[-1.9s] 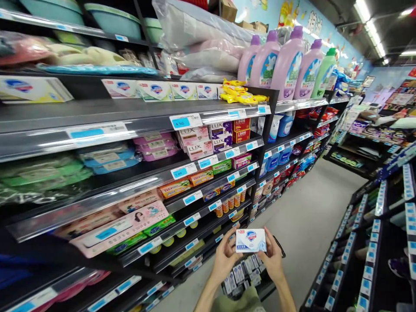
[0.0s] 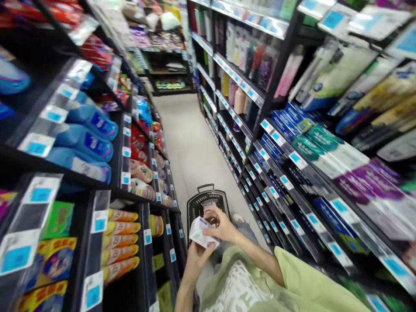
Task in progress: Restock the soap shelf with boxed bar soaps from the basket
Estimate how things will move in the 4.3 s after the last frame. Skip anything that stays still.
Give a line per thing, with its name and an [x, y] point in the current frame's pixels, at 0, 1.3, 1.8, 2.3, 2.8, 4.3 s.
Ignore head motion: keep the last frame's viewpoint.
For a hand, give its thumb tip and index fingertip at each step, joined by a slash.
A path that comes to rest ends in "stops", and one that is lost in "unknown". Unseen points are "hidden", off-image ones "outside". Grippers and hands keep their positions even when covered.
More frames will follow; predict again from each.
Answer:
white and blue Safeguard soap box: [203, 232] [203, 254] [183, 255] outside [172, 307] [167, 305]
left hand: [210, 239]/[205, 227] [210, 267]/[192, 245] [192, 269]/[158, 281] outside outside outside
right hand: [199, 236]/[203, 212] [212, 256]/[214, 229] [199, 240]/[189, 231] [188, 285]/[174, 277] [191, 282]/[170, 266] [183, 271]/[162, 270]

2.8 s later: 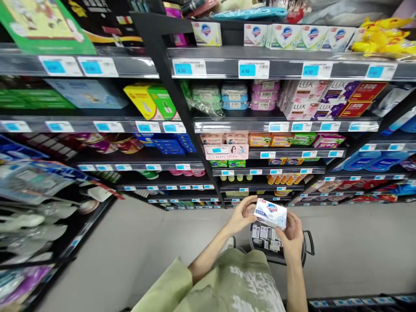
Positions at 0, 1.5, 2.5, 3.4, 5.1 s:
white and blue Safeguard soap box: [270, 213] [272, 210] [272, 204] [274, 197] [252, 196]
left hand: [257, 219]/[257, 198] [261, 209]/[261, 196] [260, 208]/[260, 197] [262, 196]/[258, 189] [251, 178]/[266, 181]
right hand: [276, 226]/[286, 213] [286, 223]/[286, 209] [284, 217]/[287, 205] [287, 209]/[293, 198] [246, 211]/[245, 205]

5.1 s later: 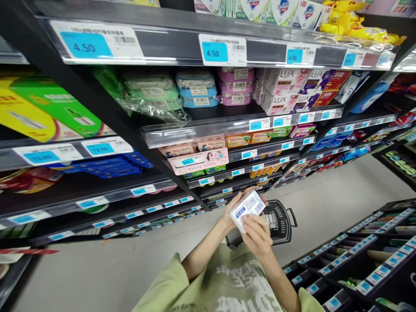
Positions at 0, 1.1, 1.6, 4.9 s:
white and blue Safeguard soap box: [248, 211] [315, 173] [330, 153] hidden
left hand: [242, 192]/[258, 188] [322, 184]/[338, 164] [341, 165]/[364, 142] [258, 239]/[258, 237]
right hand: [244, 229]/[243, 225] [337, 176]/[329, 172] [352, 159]/[345, 156] [294, 231]/[293, 235]

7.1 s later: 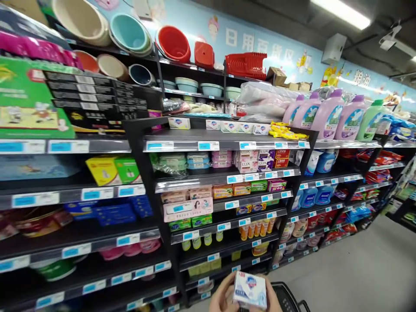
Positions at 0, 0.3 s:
white and blue Safeguard soap box: [250, 290] [218, 295]
left hand: [234, 299]/[237, 272] outside/[202, 283]
right hand: [250, 301]/[253, 271] [230, 304]/[233, 272]

